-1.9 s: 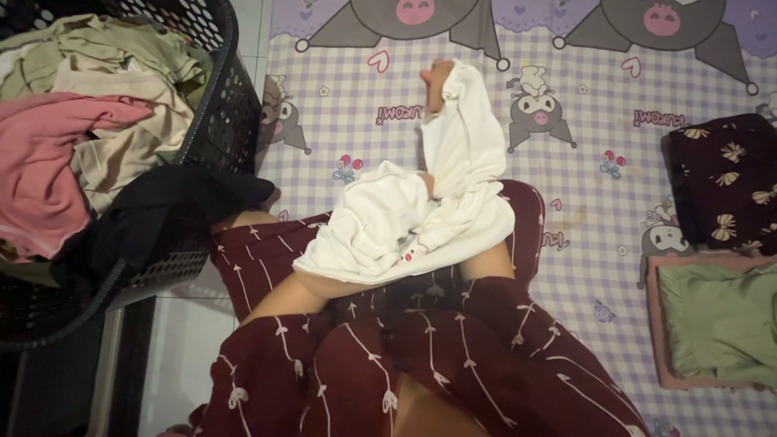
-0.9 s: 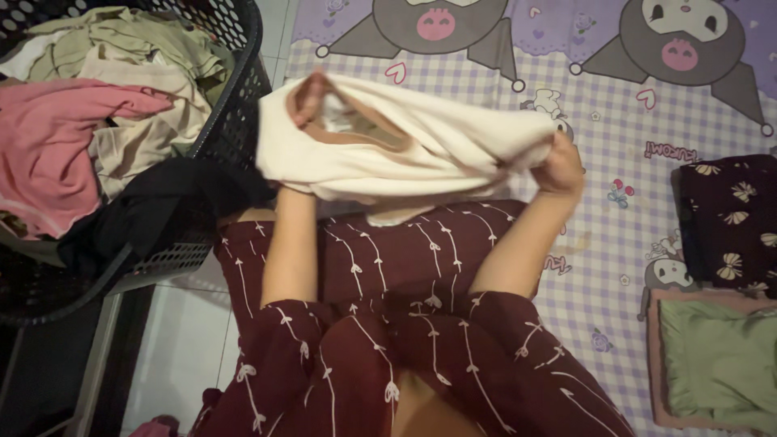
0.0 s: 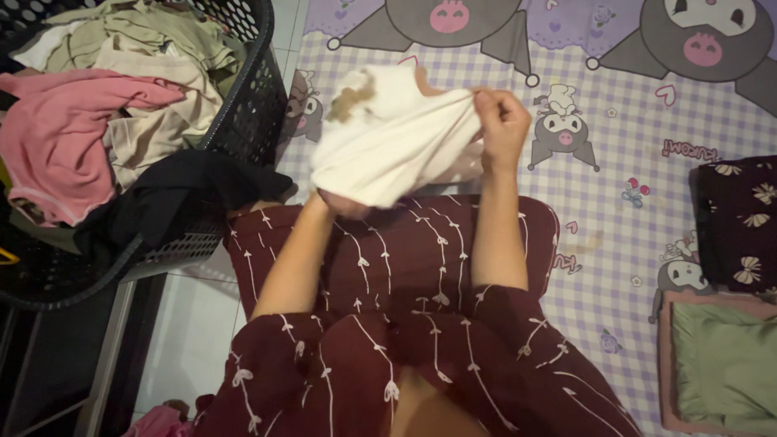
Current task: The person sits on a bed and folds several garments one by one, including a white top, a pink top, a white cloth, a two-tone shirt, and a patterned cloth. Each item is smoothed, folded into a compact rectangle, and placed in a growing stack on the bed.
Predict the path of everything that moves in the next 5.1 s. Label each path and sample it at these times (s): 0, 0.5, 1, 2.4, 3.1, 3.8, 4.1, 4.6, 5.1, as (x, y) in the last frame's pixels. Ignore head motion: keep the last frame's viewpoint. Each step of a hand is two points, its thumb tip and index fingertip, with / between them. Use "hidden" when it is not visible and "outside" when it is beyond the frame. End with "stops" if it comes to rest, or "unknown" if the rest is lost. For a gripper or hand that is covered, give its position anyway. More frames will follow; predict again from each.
white sweatshirt with brown trim and bunny print: (391, 136) (497, 152) (437, 124) (454, 125) (501, 121) (550, 84) (545, 87) (528, 102) (688, 57)
left hand: (375, 152)/(382, 143) (323, 182)/(332, 175) (384, 149)/(381, 128) (494, 123)/(483, 103) (451, 107)/(439, 111) outside outside outside outside
right hand: (481, 99)/(475, 101) (702, 127)/(691, 120) (469, 76)/(479, 46) (537, 109)/(546, 102) (632, 99)/(646, 80) outside outside (745, 103)/(756, 70) (685, 157)/(726, 138)

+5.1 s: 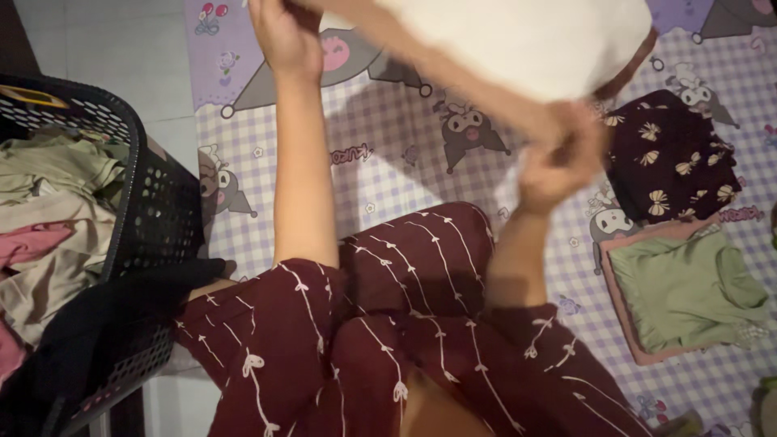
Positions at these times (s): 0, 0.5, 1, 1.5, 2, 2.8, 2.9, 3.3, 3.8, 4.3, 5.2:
white sweatshirt with brown trim and bunny print: (516, 42) (390, 102) (388, 107) (383, 114) (362, 112) (359, 140) (361, 134) (356, 145) (359, 156) (353, 160) (356, 152)
left hand: outside (381, 157)/(375, 150) (391, 192)/(395, 184) (360, 212)/(365, 202) (327, 183)/(320, 186) (406, 140)/(399, 129) (438, 124)/(433, 110) (426, 106)/(426, 93) (362, 127)/(363, 122) (302, 157)/(313, 162) (341, 177)/(333, 159)
right hand: (539, 130)/(559, 107) (435, 145)/(438, 139) (528, 141)/(528, 142) (549, 128)/(562, 134) (454, 99)/(462, 94) (467, 100)/(473, 91) (468, 92)/(476, 70) (455, 97)/(459, 90) (387, 130)/(393, 83) (335, 215)/(334, 198) (369, 164)/(376, 158)

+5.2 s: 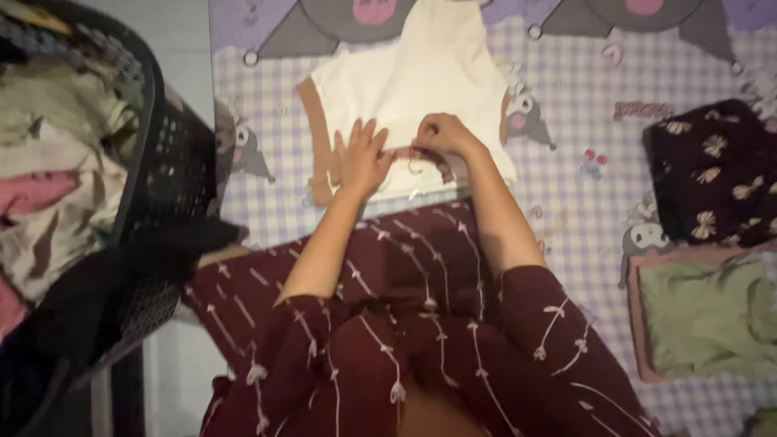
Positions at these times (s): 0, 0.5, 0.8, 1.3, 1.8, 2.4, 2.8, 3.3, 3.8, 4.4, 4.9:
white sweatshirt with brown trim and bunny print: (407, 121) (401, 115) (398, 120) (416, 122) (419, 127) (420, 134) (426, 135) (423, 134) (424, 134) (419, 131) (410, 131)
left hand: (389, 147)/(383, 126) (379, 49)/(373, 38) (383, 49)/(370, 56) (355, 86)/(356, 78) (359, 143)/(366, 139) (452, 121)/(451, 87) (470, 127)/(457, 104) (474, 129)/(458, 128) (468, 134)/(458, 128) (460, 132)/(459, 113) (360, 141)/(330, 128)
right hand: (418, 136)/(426, 131) outside outside (500, 43)/(503, 27) (496, 127)/(495, 116) (487, 139)/(480, 122) (484, 133)/(498, 108) (493, 127)/(497, 122) (467, 150)/(477, 147) (483, 133)/(517, 90) (417, 122)/(424, 95)

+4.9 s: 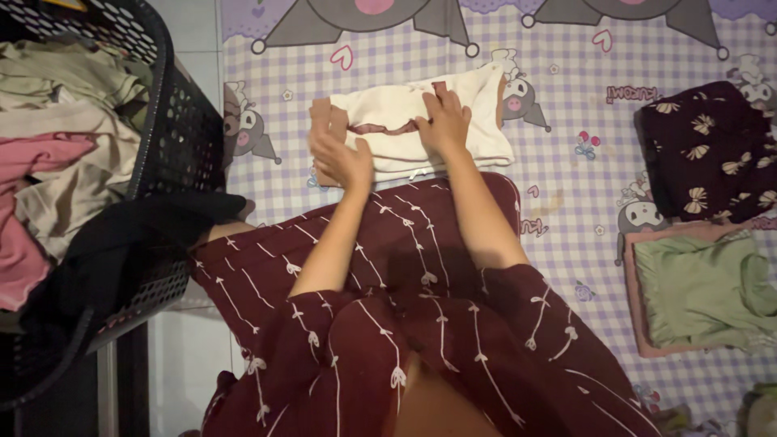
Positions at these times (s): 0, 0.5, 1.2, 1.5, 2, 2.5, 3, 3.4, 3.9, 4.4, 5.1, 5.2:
white sweatshirt with brown trim and bunny print: (410, 127) (413, 128) (391, 127) (329, 129) (330, 138) (330, 138) (333, 133) (362, 134) (554, 155) outside (722, 333) (722, 333)
left hand: (361, 137)/(330, 123) (394, 142)/(381, 116) (380, 120)/(385, 95) (286, 129)/(309, 116) (342, 125)/(319, 100) (360, 140)/(340, 114) (358, 181)/(338, 182) (356, 153)/(346, 141) (537, 169)/(534, 146) (717, 290)/(737, 259) (667, 309)/(695, 300) (658, 304)/(681, 294)
right hand: (418, 119)/(426, 92) (453, 124)/(499, 89) (405, 129)/(424, 84) (312, 170)/(323, 119) (335, 128)/(332, 104) (337, 137)/(332, 107) (348, 119)/(373, 103) (393, 124)/(397, 120) (583, 188)/(593, 175) (768, 365)/outside (687, 311)/(718, 304) (680, 307)/(704, 300)

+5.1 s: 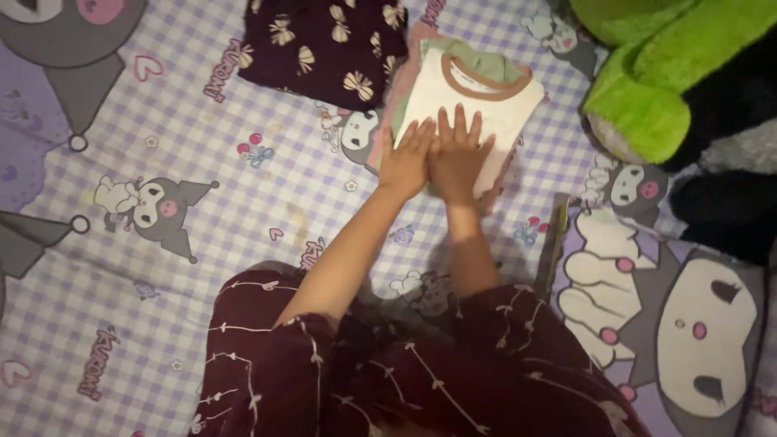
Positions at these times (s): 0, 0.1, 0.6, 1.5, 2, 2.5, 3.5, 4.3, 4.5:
pink camisole top: outside outside outside outside outside outside (105, 323) (118, 347) (121, 355)
left hand: (428, 152)/(434, 121) (423, 151)/(428, 123) (362, 176)/(355, 143) outside outside outside (151, 368)/(140, 367) (160, 416)/(159, 414) (165, 410)/(151, 411)
right hand: (435, 140)/(443, 109) (432, 139)/(438, 113) (392, 125)/(398, 100) outside outside outside (159, 327)/(147, 327) (69, 376)/(73, 373) (14, 436)/(32, 427)

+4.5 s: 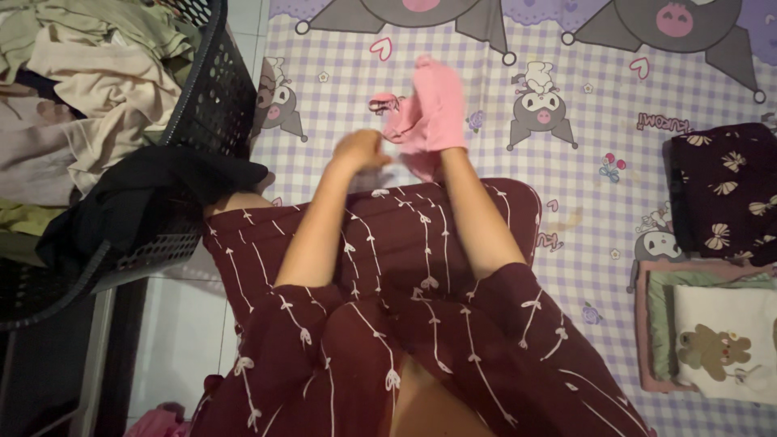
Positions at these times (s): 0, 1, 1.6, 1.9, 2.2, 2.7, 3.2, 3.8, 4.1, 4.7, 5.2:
pink camisole top: (425, 115) (419, 121) (421, 121) (426, 123) (418, 140) (388, 132) (427, 104) (418, 112) (419, 105) (407, 119) (420, 85)
left hand: (394, 167)/(383, 155) (381, 74)/(405, 72) (356, 76)/(382, 81) (386, 88)/(409, 105) (413, 132)/(416, 157) (367, 78)/(369, 94) (312, 35)/(317, 38) (414, 182)/(410, 173) (402, 138)/(402, 137) (379, 114)/(380, 99) (310, 61)/(316, 42)
right hand: (415, 70)/(416, 78) (420, 100)/(415, 110) (455, 88)/(445, 93) (456, 86)/(445, 91) (450, 77)/(438, 80) (427, 110)/(417, 119) (524, 76)/(516, 73) (439, 134)/(438, 134) (426, 158)/(425, 148) (424, 121)/(428, 108) (529, 86)/(520, 58)

